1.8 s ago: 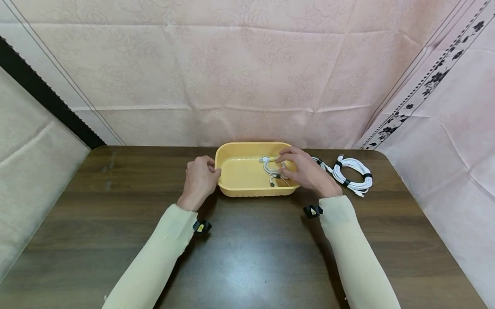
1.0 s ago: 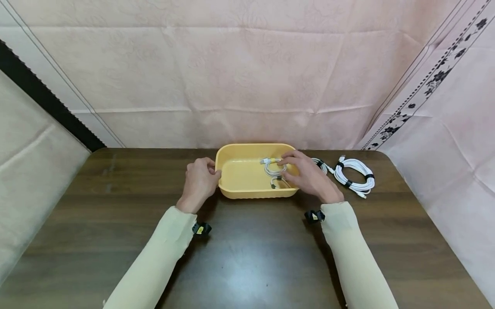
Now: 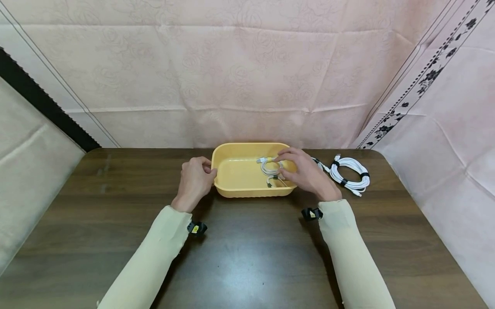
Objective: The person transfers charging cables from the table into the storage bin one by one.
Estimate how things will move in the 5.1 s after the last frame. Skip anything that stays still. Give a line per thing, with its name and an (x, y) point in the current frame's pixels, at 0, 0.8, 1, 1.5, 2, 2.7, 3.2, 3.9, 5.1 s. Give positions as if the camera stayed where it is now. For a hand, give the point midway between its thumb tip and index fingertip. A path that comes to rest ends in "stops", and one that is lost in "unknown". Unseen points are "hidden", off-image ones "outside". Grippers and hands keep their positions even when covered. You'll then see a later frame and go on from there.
right hand: (276, 167) (281, 164) (283, 163) (289, 161) (294, 159) (299, 158) (303, 158) (311, 158) (320, 160)

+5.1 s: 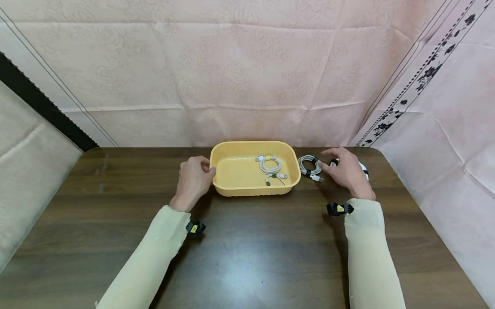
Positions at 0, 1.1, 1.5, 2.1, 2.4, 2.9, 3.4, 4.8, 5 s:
right hand: (319, 158) (326, 163) (329, 163) (332, 166) (332, 170) (333, 177) stops

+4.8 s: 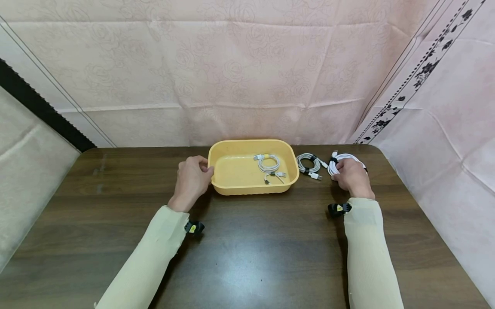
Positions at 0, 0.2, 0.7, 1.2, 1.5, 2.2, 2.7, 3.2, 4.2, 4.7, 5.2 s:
large white coiled cable with black straps: (347, 168) (347, 169) (347, 168) (347, 167) (347, 167) (347, 164) (346, 163) (346, 161) (345, 158) stops
right hand: (333, 175) (333, 174) (334, 174) (333, 173) (333, 172) (332, 171) (332, 169) (332, 168) (331, 166) stops

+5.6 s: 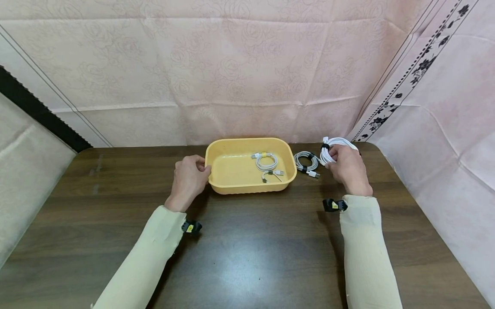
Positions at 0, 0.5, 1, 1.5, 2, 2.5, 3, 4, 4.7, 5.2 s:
large white coiled cable with black straps: (340, 153) (338, 152) (338, 151) (336, 150) (335, 149) (333, 149) (331, 148) (326, 147) (322, 147) (318, 147)
right hand: (326, 161) (324, 161) (324, 160) (322, 160) (322, 159) (320, 158) (318, 157) (313, 157) (308, 157) (306, 156)

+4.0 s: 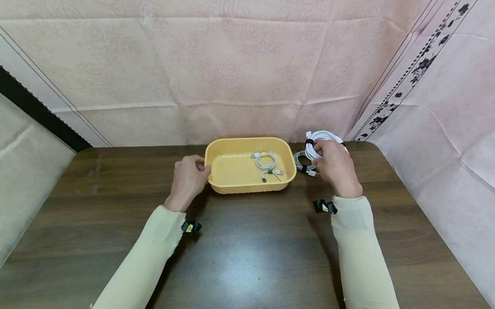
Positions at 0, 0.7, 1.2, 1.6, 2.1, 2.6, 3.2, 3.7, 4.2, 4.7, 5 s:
large white coiled cable with black straps: (326, 147) (321, 146) (318, 146) (315, 145) (313, 145) (310, 145) (307, 146) (302, 146) (300, 147) (295, 147) (293, 148)
right hand: (313, 156) (307, 157) (305, 156) (301, 155) (299, 155) (298, 155) (294, 157) (290, 157) (286, 158) (283, 161) (281, 160)

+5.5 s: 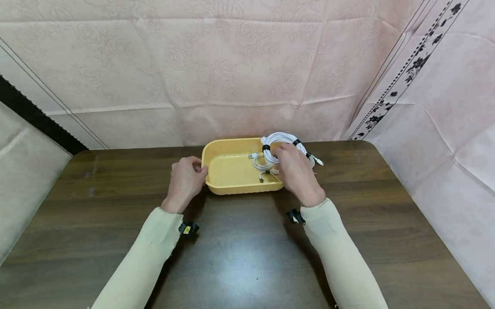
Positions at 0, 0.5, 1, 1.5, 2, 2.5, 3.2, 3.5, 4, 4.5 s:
large white coiled cable with black straps: (284, 149) (279, 149) (275, 150) (271, 148) (266, 149) (261, 147) (260, 146) (258, 146) (254, 147) (250, 150)
right hand: (272, 162) (269, 162) (266, 162) (262, 161) (259, 163) (255, 161) (253, 161) (252, 160) (248, 162) (244, 165)

